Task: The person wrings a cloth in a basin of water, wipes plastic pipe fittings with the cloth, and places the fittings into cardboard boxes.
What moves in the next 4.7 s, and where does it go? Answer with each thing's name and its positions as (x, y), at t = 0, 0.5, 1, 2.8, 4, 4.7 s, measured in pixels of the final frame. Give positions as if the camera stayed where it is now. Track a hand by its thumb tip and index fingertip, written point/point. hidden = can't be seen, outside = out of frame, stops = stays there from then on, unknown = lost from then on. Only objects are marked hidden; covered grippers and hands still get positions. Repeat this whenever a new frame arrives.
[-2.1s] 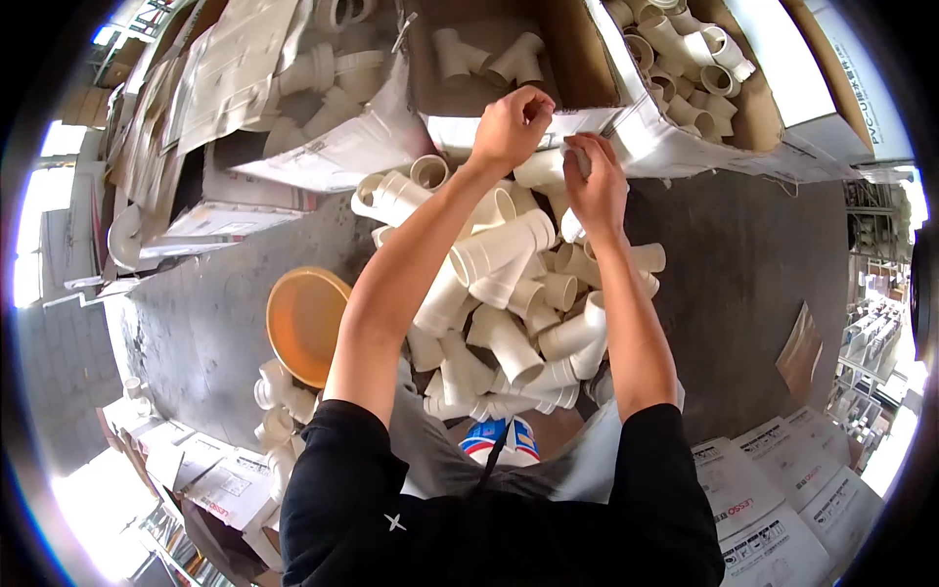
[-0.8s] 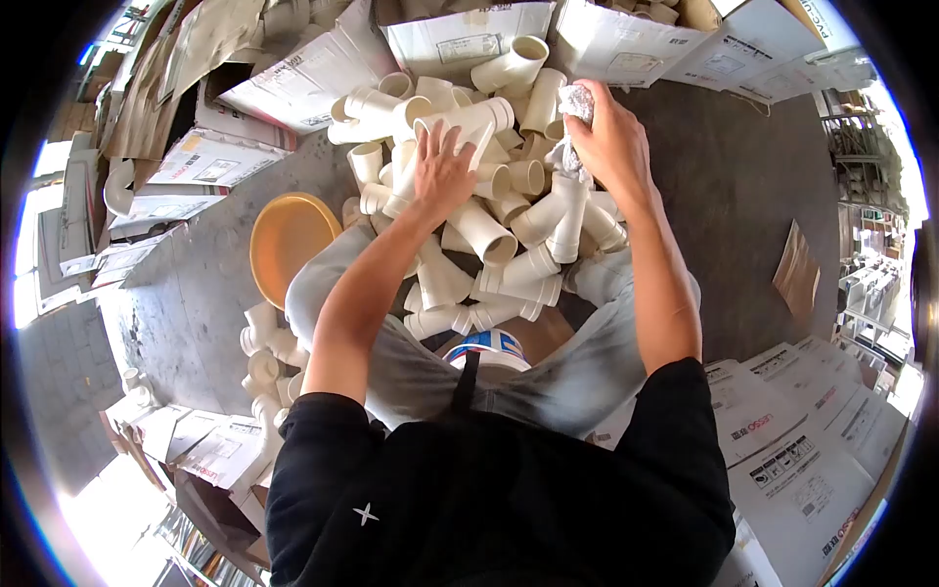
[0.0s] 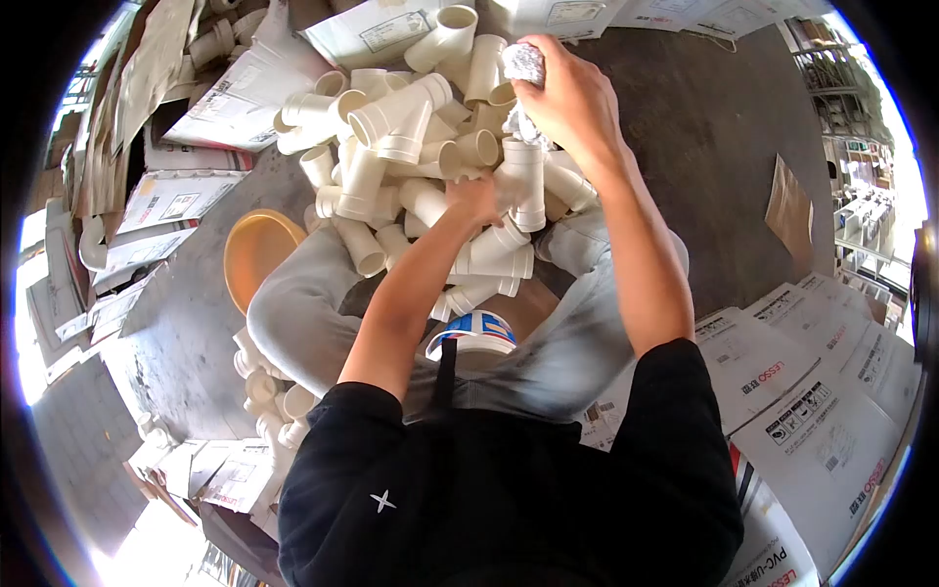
white cloth: (522, 85) (516, 54) (480, 47) (295, 141) (424, 73) (347, 119)
white Y-shaped plastic pipe fitting: (518, 181) (515, 154) (366, 100) (317, 156) (373, 142) (311, 136)
left hand: (497, 227)/(481, 181) (501, 167)/(468, 142) (316, 143)/(293, 108) (247, 172)/(254, 139) (297, 156)/(294, 134) (239, 170)/(250, 145)
right hand: (521, 80)/(529, 47) (514, 36)/(538, 11) (557, 3)/outside (326, 193)/(289, 166) (425, 57)/(439, 6) (354, 123)/(395, 81)

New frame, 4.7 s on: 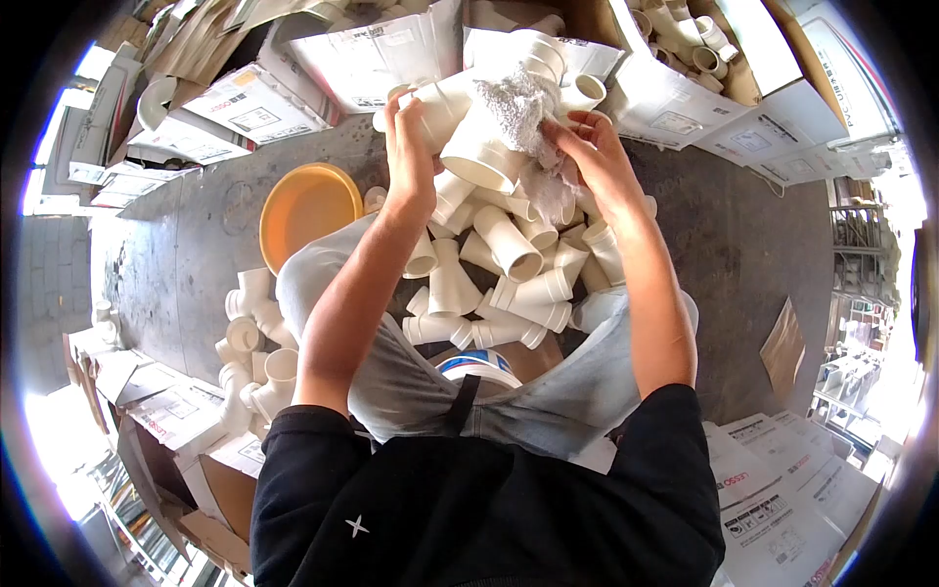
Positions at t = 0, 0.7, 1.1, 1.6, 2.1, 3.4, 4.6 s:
white cloth: (525, 125) (658, 97) (557, 115) (537, 146) (558, 121) (516, 144) (483, 148)
white Y-shaped plastic pipe fitting: (477, 120) (529, 134) (519, 171) (518, 182) (529, 186) (479, 142) (491, 122)
left hand: (411, 106)/(419, 93) (474, 127)/(458, 96) (500, 142)/(486, 107) (488, 147)/(479, 119) (503, 161)/(495, 120) (442, 128)/(442, 111) (412, 138)/(459, 135)
right hand: (545, 133)/(568, 119) (653, 113)/(675, 108) (544, 148)/(546, 100) (541, 191)/(514, 149) (566, 141)/(563, 100) (534, 191)/(508, 139) (504, 200)/(485, 141)

